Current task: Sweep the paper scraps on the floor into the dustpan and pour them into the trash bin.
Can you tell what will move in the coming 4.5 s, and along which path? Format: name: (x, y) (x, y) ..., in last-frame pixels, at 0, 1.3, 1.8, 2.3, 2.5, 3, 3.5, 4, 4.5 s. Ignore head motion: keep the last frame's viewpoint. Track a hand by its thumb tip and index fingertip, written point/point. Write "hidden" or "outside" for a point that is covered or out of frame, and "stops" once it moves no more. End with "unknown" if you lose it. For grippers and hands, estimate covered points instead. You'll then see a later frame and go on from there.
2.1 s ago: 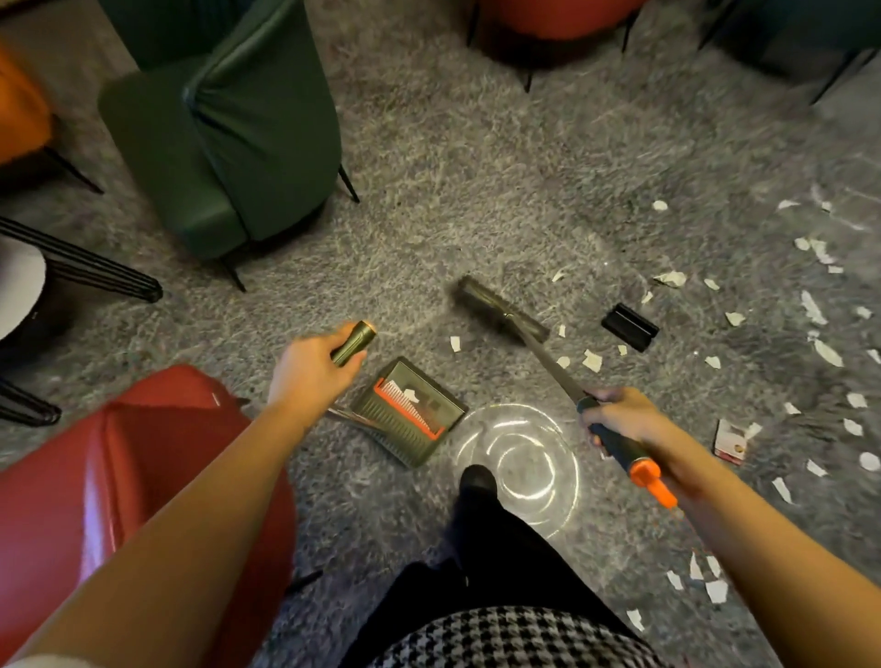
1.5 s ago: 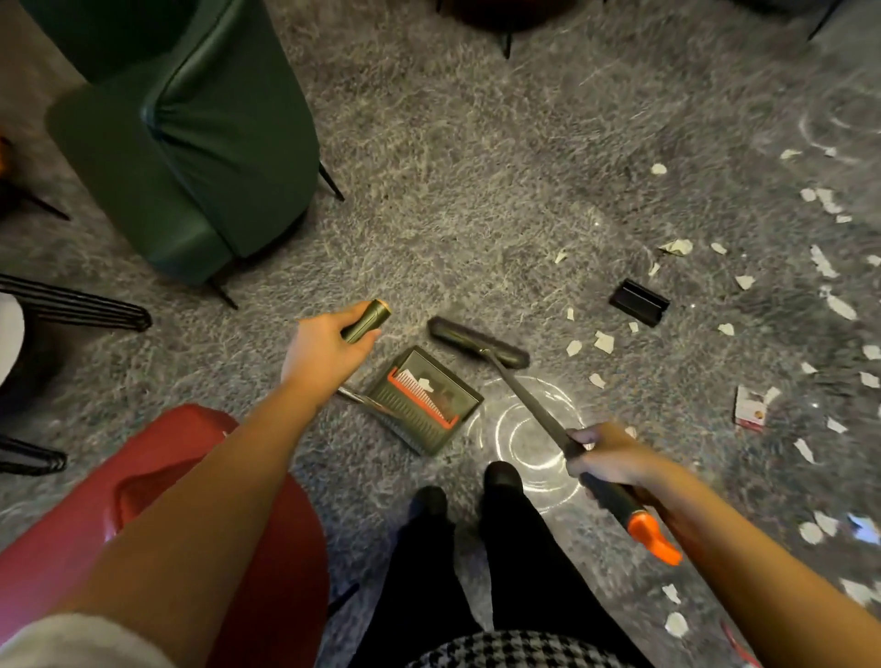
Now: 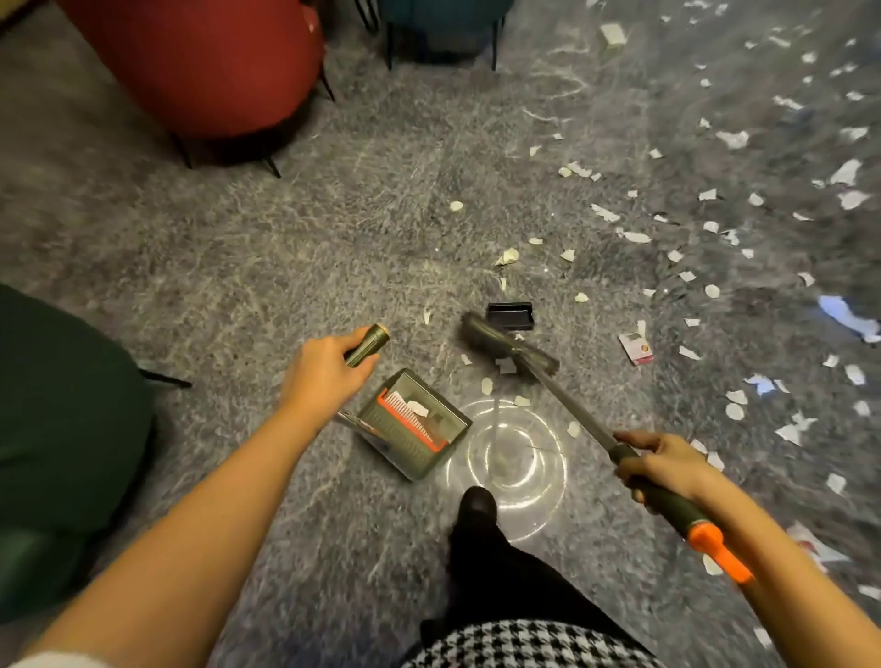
broom with orange-tipped handle: (567, 401) (378, 376) (399, 380) (391, 364) (381, 358) (394, 319) (419, 288) (359, 256) (325, 239)
green long-handled dustpan with orange comb: (410, 424) (352, 306) (346, 310) (343, 294) (344, 292) (324, 274) (325, 233) (316, 194) (303, 181)
white paper scrap: (505, 365) hidden (412, 350) (406, 341) hidden hidden hidden hidden hidden
left hand: (373, 354)/(368, 327) (393, 232)/(406, 218) (378, 240)/(390, 223) (380, 224)/(389, 210) (382, 216)/(388, 201) (336, 195)/(341, 182) (334, 159)/(335, 147) (336, 131)/(349, 122) (336, 126)/(351, 117)
right hand: (616, 475)/(604, 436) (345, 461)/(359, 427) (364, 460)/(396, 428) (359, 425)/(384, 405) (365, 436)/(385, 404) (382, 387)/(399, 364) (409, 323)/(420, 317) (337, 296)/(344, 290) (296, 285)/(308, 269)

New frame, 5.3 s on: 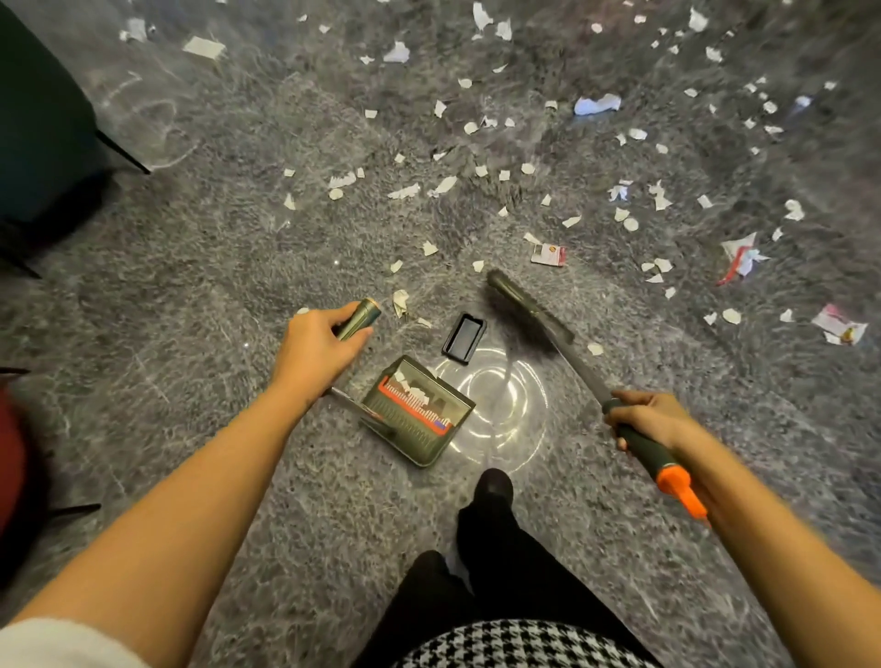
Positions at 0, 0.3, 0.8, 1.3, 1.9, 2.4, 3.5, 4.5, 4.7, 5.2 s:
broom with orange-tipped handle: (578, 365) (557, 353) (500, 357) (476, 355) (456, 335) (412, 367) (396, 391) (570, 370) (705, 361) outside
green long-handled dustpan with orange comb: (416, 410) (433, 367) (389, 344) (355, 339) (337, 317) (327, 324) (326, 341) (507, 260) (653, 243) outside
small black plastic tray: (464, 339) (464, 339) (453, 331) (414, 308) (372, 270) (327, 296) (347, 323) (527, 243) (670, 229) outside
white and blue paper box: hidden (439, 368) (393, 349) (361, 343) (343, 321) (339, 332) (342, 349) (522, 275) (665, 264) outside
left hand: (367, 329)/(357, 303) (385, 290)/(380, 266) (364, 275)/(367, 250) (322, 262)/(325, 237) (322, 234)/(327, 211) (318, 230)/(321, 207) (325, 249)/(316, 252) (512, 194)/(491, 192) (649, 177)/(625, 170) outside
right hand: (605, 421)/(604, 392) (580, 399)/(574, 383) (528, 421)/(520, 393) (497, 426)/(502, 394) (455, 398)/(460, 388) (445, 444)/(438, 410) (401, 459)/(402, 442) (550, 484)/(577, 432) (676, 479)/(697, 437) outside

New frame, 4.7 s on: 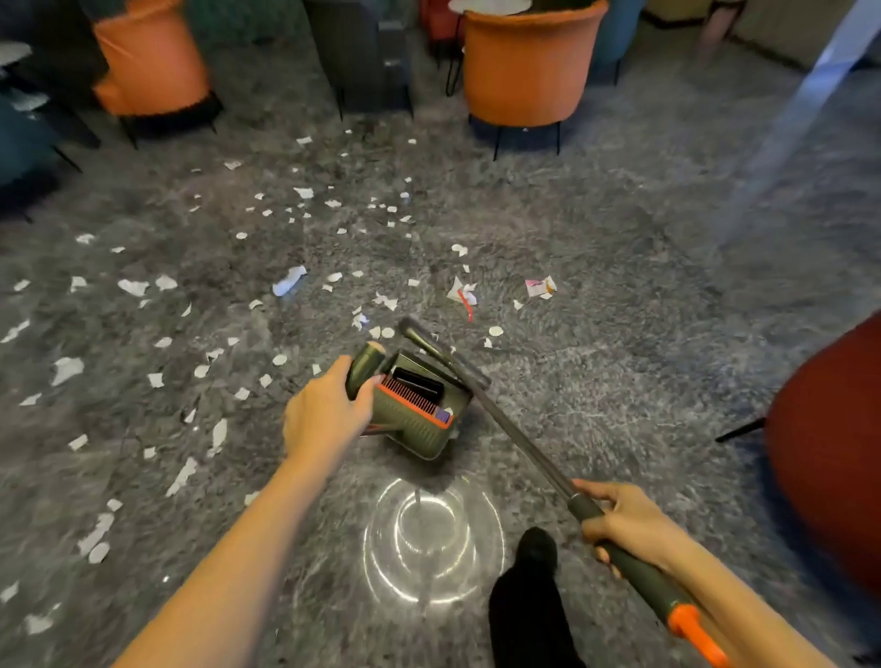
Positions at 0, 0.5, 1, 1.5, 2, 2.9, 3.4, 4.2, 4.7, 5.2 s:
broom with orange-tipped handle: (518, 437) (667, 252) (711, 145) (749, 68) (767, 13) outside outside outside outside outside
green long-handled dustpan with orange comb: (417, 406) (593, 212) (654, 106) (704, 44) outside outside outside outside outside outside
small black plastic tray: (417, 384) (591, 201) (658, 92) (708, 32) outside outside outside outside outside outside
white and blue paper box: (436, 412) (611, 214) (668, 108) (715, 46) outside hidden hidden hidden hidden hidden
left hand: (373, 373)/(354, 381) (540, 170)/(529, 183) (623, 77)/(615, 82) (682, 18)/(672, 26) outside outside outside outside outside outside
right hand: (585, 539)/(564, 486) (703, 306)/(694, 288) (731, 174)/(726, 176) (761, 89)/(756, 86) (779, 23)/(774, 29) outside outside outside outside outside

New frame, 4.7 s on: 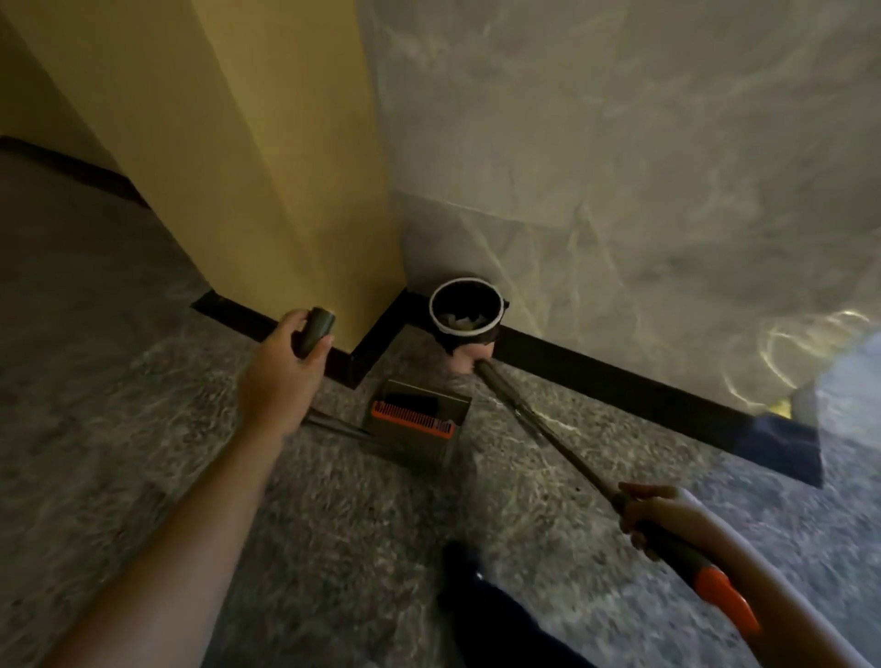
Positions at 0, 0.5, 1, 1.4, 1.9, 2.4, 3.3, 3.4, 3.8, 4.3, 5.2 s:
broom with orange-tipped handle: (562, 448) (500, 350) (431, 311) (409, 285) (405, 260) (422, 277) (418, 281) (416, 280) (415, 277) (399, 270) (412, 273)
green long-handled dustpan with orange comb: (416, 423) (340, 295) (272, 254) (297, 196) (344, 208) (371, 211) (367, 216) (367, 217) (365, 218) (340, 215) (367, 205)
small black plastic tray: (412, 404) (343, 280) (278, 239) (308, 184) (355, 224) (377, 236) (377, 243) (376, 243) (380, 243) hidden hidden
white and blue paper box: hidden hidden hidden (342, 234) (375, 241) (405, 236) (403, 242) (404, 241) (403, 242) (374, 246) (397, 263)
left hand: (328, 331)/(308, 311) (288, 221)/(280, 205) (222, 117)/(225, 93) (299, 123)/(308, 88) (353, 215)/(380, 195) (361, 256)/(391, 260) (342, 250)/(350, 236) (343, 249)/(354, 239) (348, 238)/(371, 223) (352, 205)/(375, 190) (348, 229)/(366, 212)
right hand: (623, 523)/(610, 489) (509, 393)/(512, 385) (415, 354)/(442, 344) (389, 337)/(424, 321) (387, 311)/(423, 292) (401, 327)/(437, 308) (397, 331)/(434, 310) (395, 330)/(432, 309) (392, 327)/(430, 305) (378, 323)/(413, 301) (385, 330)/(419, 306)

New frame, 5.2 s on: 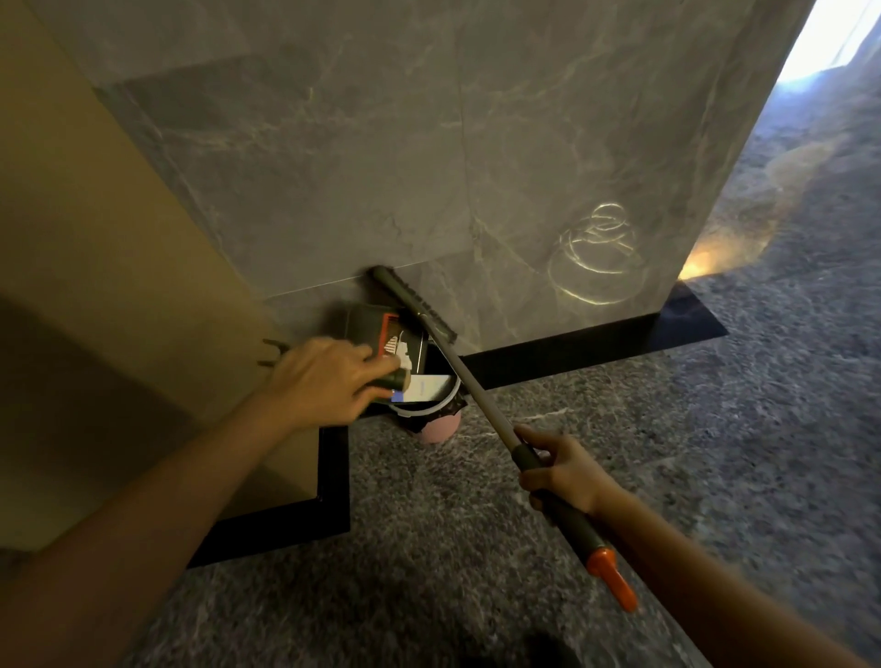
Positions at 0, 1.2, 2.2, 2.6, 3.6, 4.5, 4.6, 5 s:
broom with orange-tipped handle: (478, 393) (482, 392) (488, 383) (489, 387) (475, 410) (547, 570) (561, 604) outside
green long-handled dustpan with orange comb: (385, 351) (391, 347) (386, 351) (409, 365) (343, 435) outside outside outside
left hand: (378, 395)/(391, 360) (385, 402)/(404, 368) (385, 323)/(407, 280) (408, 347)/(428, 304) (201, 338)/(183, 336) (186, 667)/outside outside outside
right hand: (516, 481)/(509, 423) (521, 488)/(514, 429) (528, 481)/(520, 417) (529, 484)/(521, 420) (525, 500)/(515, 440) outside/(597, 630) outside outside

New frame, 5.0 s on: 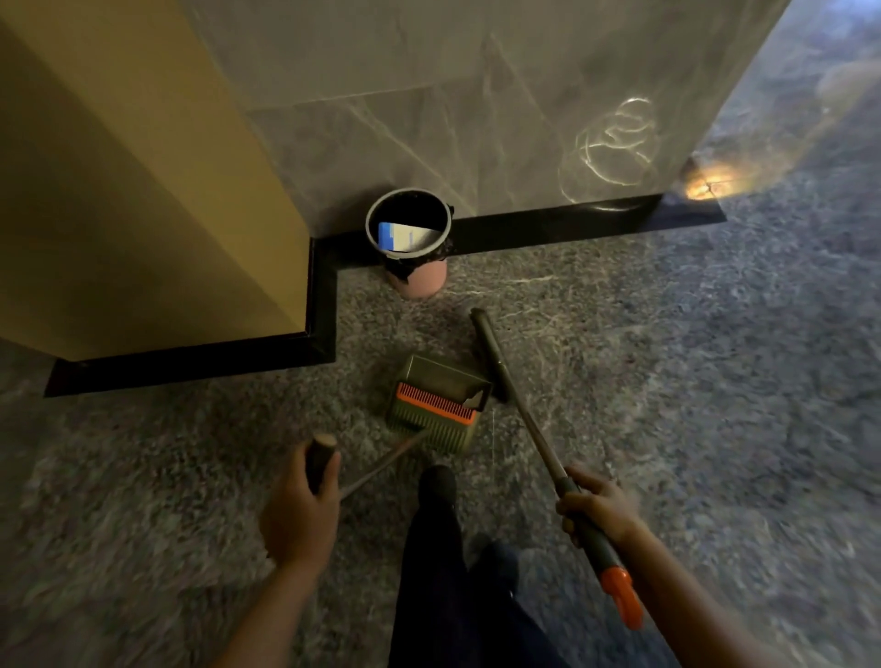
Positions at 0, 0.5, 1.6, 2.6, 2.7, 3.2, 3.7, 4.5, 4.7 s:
broom with orange-tipped handle: (529, 417) (544, 411) outside hidden hidden hidden hidden hidden hidden
green long-handled dustpan with orange comb: (438, 404) (447, 403) outside outside outside hidden hidden hidden hidden
left hand: (331, 453)/(321, 454) (377, 436)/(366, 473) outside outside outside unknown
right hand: (561, 511)/(556, 468) (573, 490)/(566, 450) outside outside unknown

